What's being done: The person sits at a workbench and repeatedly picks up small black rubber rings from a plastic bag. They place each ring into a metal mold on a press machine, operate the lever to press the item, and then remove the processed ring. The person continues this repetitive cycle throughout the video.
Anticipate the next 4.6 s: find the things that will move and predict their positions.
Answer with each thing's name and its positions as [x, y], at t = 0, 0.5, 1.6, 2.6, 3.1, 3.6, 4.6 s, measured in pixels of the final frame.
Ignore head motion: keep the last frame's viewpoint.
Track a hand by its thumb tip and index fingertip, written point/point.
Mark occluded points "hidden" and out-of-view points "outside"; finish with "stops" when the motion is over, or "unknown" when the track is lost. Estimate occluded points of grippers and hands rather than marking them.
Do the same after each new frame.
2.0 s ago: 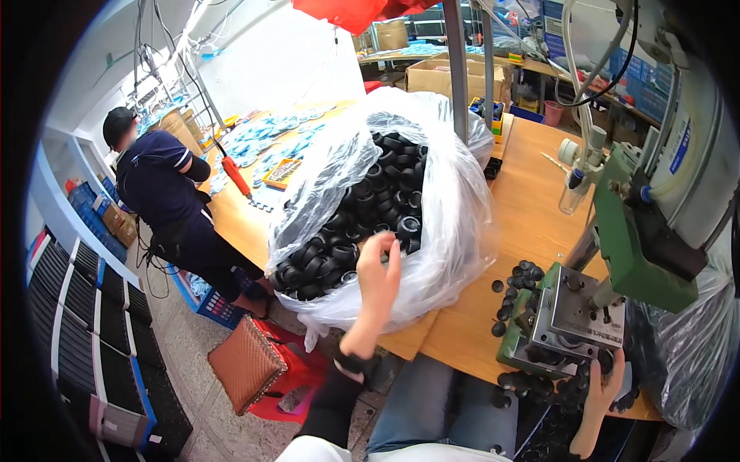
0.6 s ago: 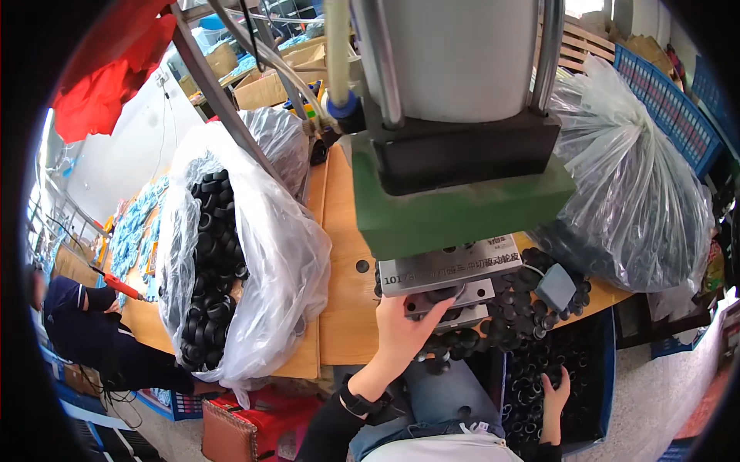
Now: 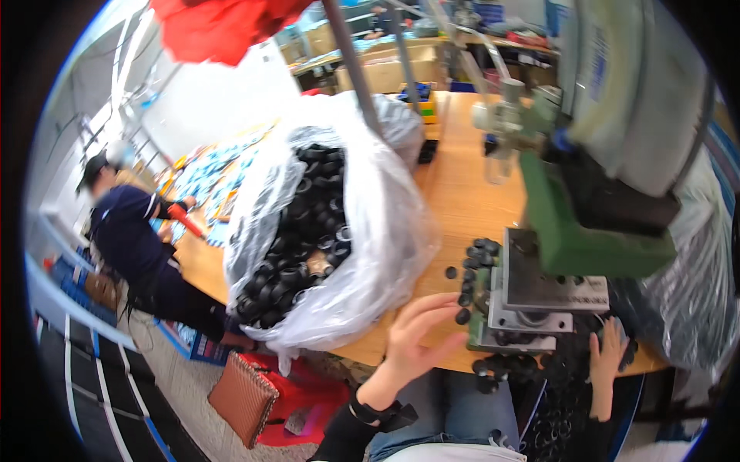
black rubber ring: [532, 315] [555, 320] hidden hidden hidden hidden hidden
black rubber ring: hidden hidden [516, 318] [550, 315] [548, 317] [600, 385] hidden
black rubber ring: hidden hidden hidden hidden hidden [323, 232] [516, 317]
left hand: [460, 326]/[450, 299] [352, 234]/[351, 221] [535, 315]/[526, 298] [338, 240]/[340, 228] [363, 244]/[363, 234] [320, 244]/[314, 237] [534, 322]/[519, 301]
right hand: [596, 338]/[609, 321] [540, 319]/[560, 292] [575, 428]/[595, 421] [534, 321]/[551, 293] [528, 312]/[552, 293] [594, 382]/[608, 371] [592, 372]/[605, 361]

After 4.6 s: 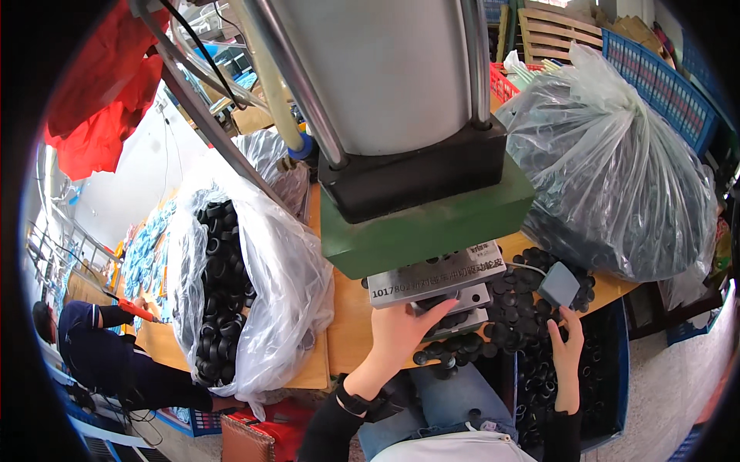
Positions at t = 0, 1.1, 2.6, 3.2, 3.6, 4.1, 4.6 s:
black rubber ring: [430, 304] [481, 283] hidden hidden hidden hidden hidden
black rubber ring: hidden [249, 295] [433, 298] [454, 287] [476, 286] [548, 331] hidden
black rubber ring: hidden hidden hidden hidden hidden [353, 318] [432, 303]
left hand: [450, 303]/[429, 287] [256, 299]/[239, 293] [451, 308]/[425, 283] [258, 296]/[247, 274] [262, 298]/[249, 279] [358, 329]/[333, 297] [453, 306]/[440, 290]
right hand: [551, 323]/[562, 308] [458, 286]/[473, 257] [537, 299]/[554, 277] [478, 291]/[484, 267] [444, 294]/[453, 272] [532, 338]/[551, 315] [555, 357]/[579, 337]

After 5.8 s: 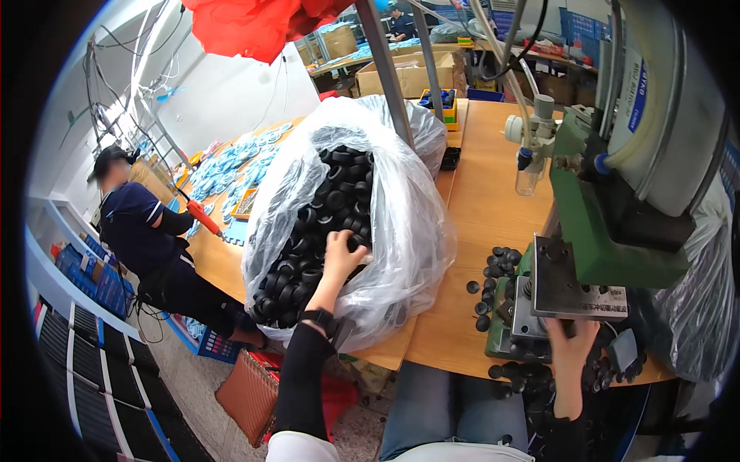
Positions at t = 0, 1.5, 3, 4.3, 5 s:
black rubber ring: [351, 244] [537, 325] [561, 331] hidden hidden
black rubber ring: hidden hidden [329, 240] [532, 328] [558, 323]
left hand: [362, 250]/[350, 232] [547, 330]/[537, 318] [341, 248]/[332, 232] [562, 332]/[551, 312] [348, 270]/[334, 245]
right hand: [551, 321]/[570, 306] [604, 380]/[621, 367] [547, 340]/[579, 315] [603, 380]/[629, 365] [603, 343]/[620, 322]

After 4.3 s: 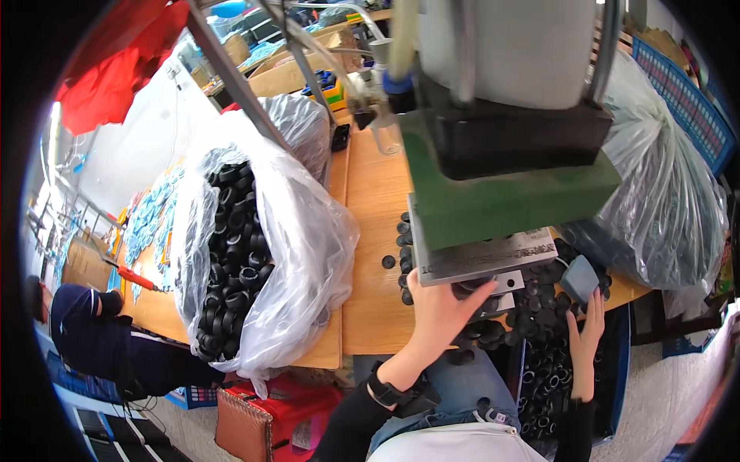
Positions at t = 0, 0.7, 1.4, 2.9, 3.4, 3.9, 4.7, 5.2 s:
black rubber ring: [468, 286] [496, 274] [527, 278] hidden hidden hidden hidden hidden
black rubber ring: hidden hidden [367, 289] [520, 272] [518, 280] hidden hidden hidden
black rubber ring: hidden hidden hidden [268, 263] [379, 280] [472, 286] [472, 287] [504, 276]
left hand: [493, 287]/[473, 269] [271, 281]/[251, 261] [368, 311]/[348, 270] [282, 269]/[266, 254] [394, 300]/[372, 253] [493, 287]/[480, 268] [420, 333]/[393, 302] [262, 280]/[251, 277]
right hand: [570, 316]/[595, 294] [554, 282]/[566, 255] [505, 291]/[526, 264] [500, 278]/[517, 245] [499, 290]/[524, 262] [565, 377]/[583, 362] [560, 286]/[576, 264] [492, 270]/[506, 245]

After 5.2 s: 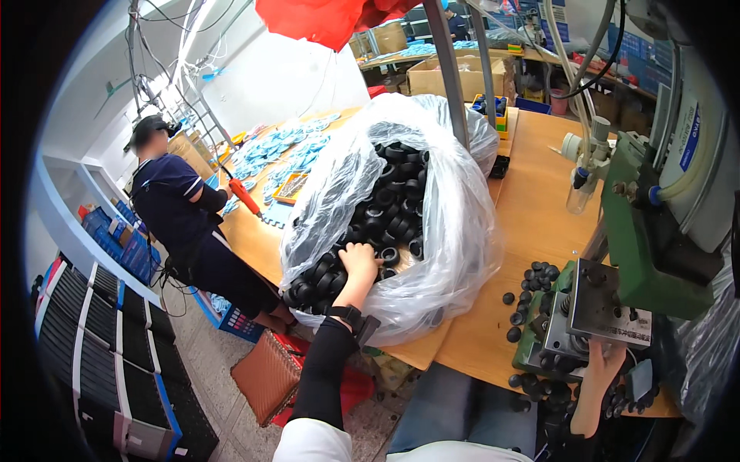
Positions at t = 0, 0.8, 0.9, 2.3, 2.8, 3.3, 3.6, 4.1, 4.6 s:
black rubber ring: [605, 346] [629, 448] [622, 454] hidden hidden hidden hidden hidden hidden
black rubber ring: hidden [561, 342] [557, 343] [603, 351] [606, 369] hidden hidden hidden hidden
black rubber ring: hidden hidden hidden hidden [494, 312] [563, 347] [565, 343] [586, 349] [589, 353]
left hand: [378, 260]/[368, 252] [569, 345]/[567, 308] [569, 344]/[567, 309] [401, 258]/[385, 246] [508, 329]/[508, 283] [592, 349]/[587, 332] [592, 351]/[587, 328] [409, 271]/[398, 266] [409, 258]/[393, 226]
right hand: [591, 340]/[608, 323] [623, 444]/[636, 441] [618, 450]/[630, 448] [589, 347]/[608, 326] [591, 378]/[619, 359] [590, 453]/[615, 445] [618, 384]/[639, 371] [613, 378]/[632, 357] [577, 342]/[600, 331]

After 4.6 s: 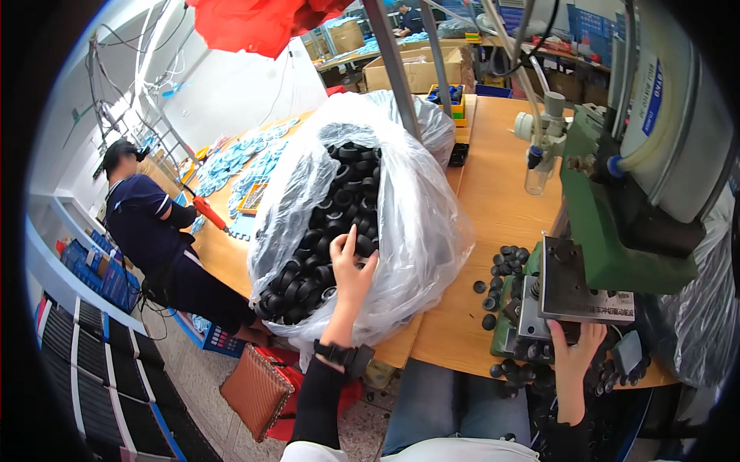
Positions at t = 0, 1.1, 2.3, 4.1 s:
black rubber ring: [362, 245] [551, 325] [590, 341] hidden
black rubber ring: hidden hidden [468, 293] [581, 332]
left hand: [372, 256]/[352, 227] [561, 344]/[555, 305] [467, 307]/[453, 263] [355, 245]/[342, 230]
right hand: [555, 323]/[578, 309] [609, 352]/[623, 338] [572, 342]/[601, 321] [565, 323]/[586, 307]

